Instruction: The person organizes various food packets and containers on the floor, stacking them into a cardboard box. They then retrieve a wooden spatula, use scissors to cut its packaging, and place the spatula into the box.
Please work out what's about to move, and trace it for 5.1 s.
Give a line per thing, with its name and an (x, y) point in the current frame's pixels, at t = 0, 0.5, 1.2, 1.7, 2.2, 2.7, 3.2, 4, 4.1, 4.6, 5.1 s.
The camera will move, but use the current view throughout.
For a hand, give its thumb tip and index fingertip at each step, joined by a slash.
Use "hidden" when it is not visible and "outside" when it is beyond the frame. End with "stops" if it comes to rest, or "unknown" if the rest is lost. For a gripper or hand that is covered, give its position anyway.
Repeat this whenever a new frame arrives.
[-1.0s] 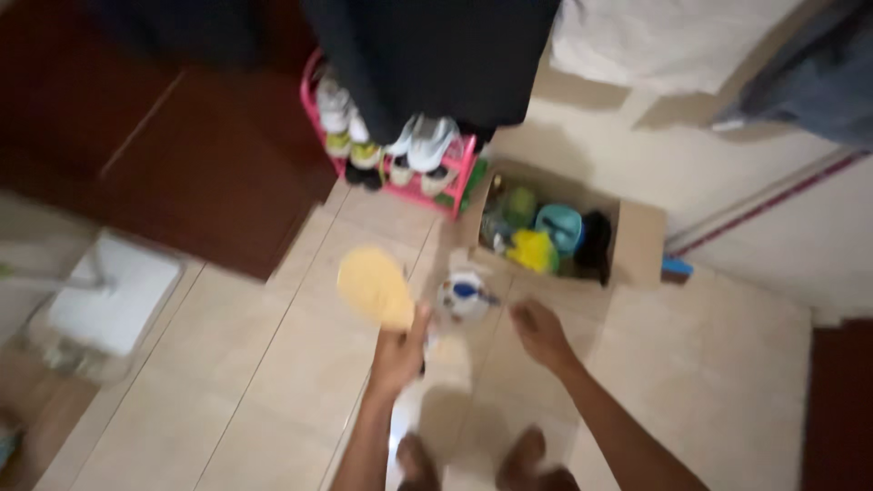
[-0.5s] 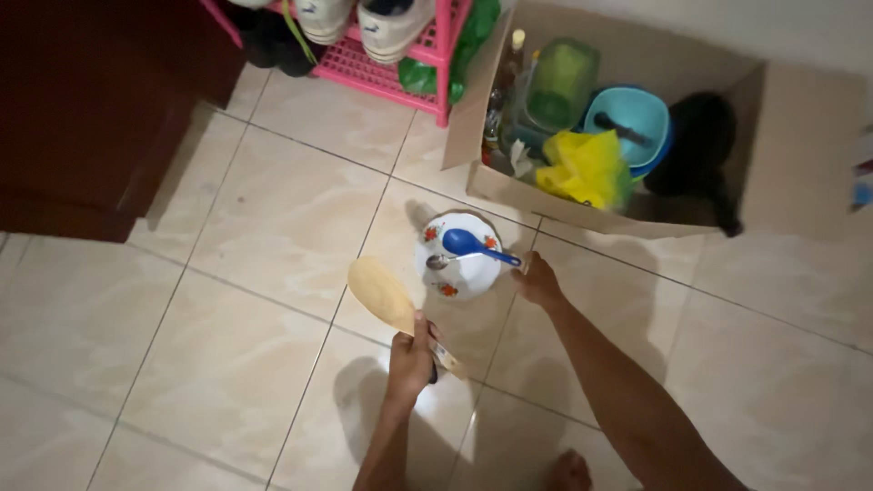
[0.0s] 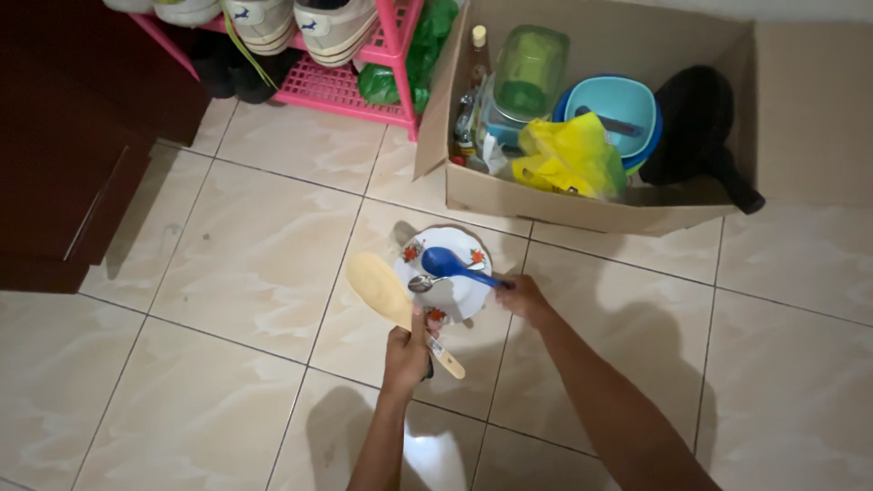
wooden spatula bunched with scissors: (401, 311) (379, 293) (376, 280) (385, 280) (394, 282) (409, 291) (450, 335) hidden hidden hidden hidden
blue plastic ladle: (461, 270) (483, 350) hidden hidden (762, 155) (681, 159) (697, 185) hidden hidden hidden hidden
left hand: (418, 309)/(437, 331) (424, 290)/(431, 282) (450, 285)/(448, 275) (459, 289)/(456, 278) (459, 292)/(464, 287) (470, 304)/(475, 304) (507, 370)/(510, 387) unknown
right hand: (495, 286)/(496, 293) (559, 305)/(550, 319) (596, 348)/(584, 324) (615, 347)/(606, 320) (762, 184)/(748, 180) (702, 159)/(697, 154) (549, 239)/(530, 214) unknown

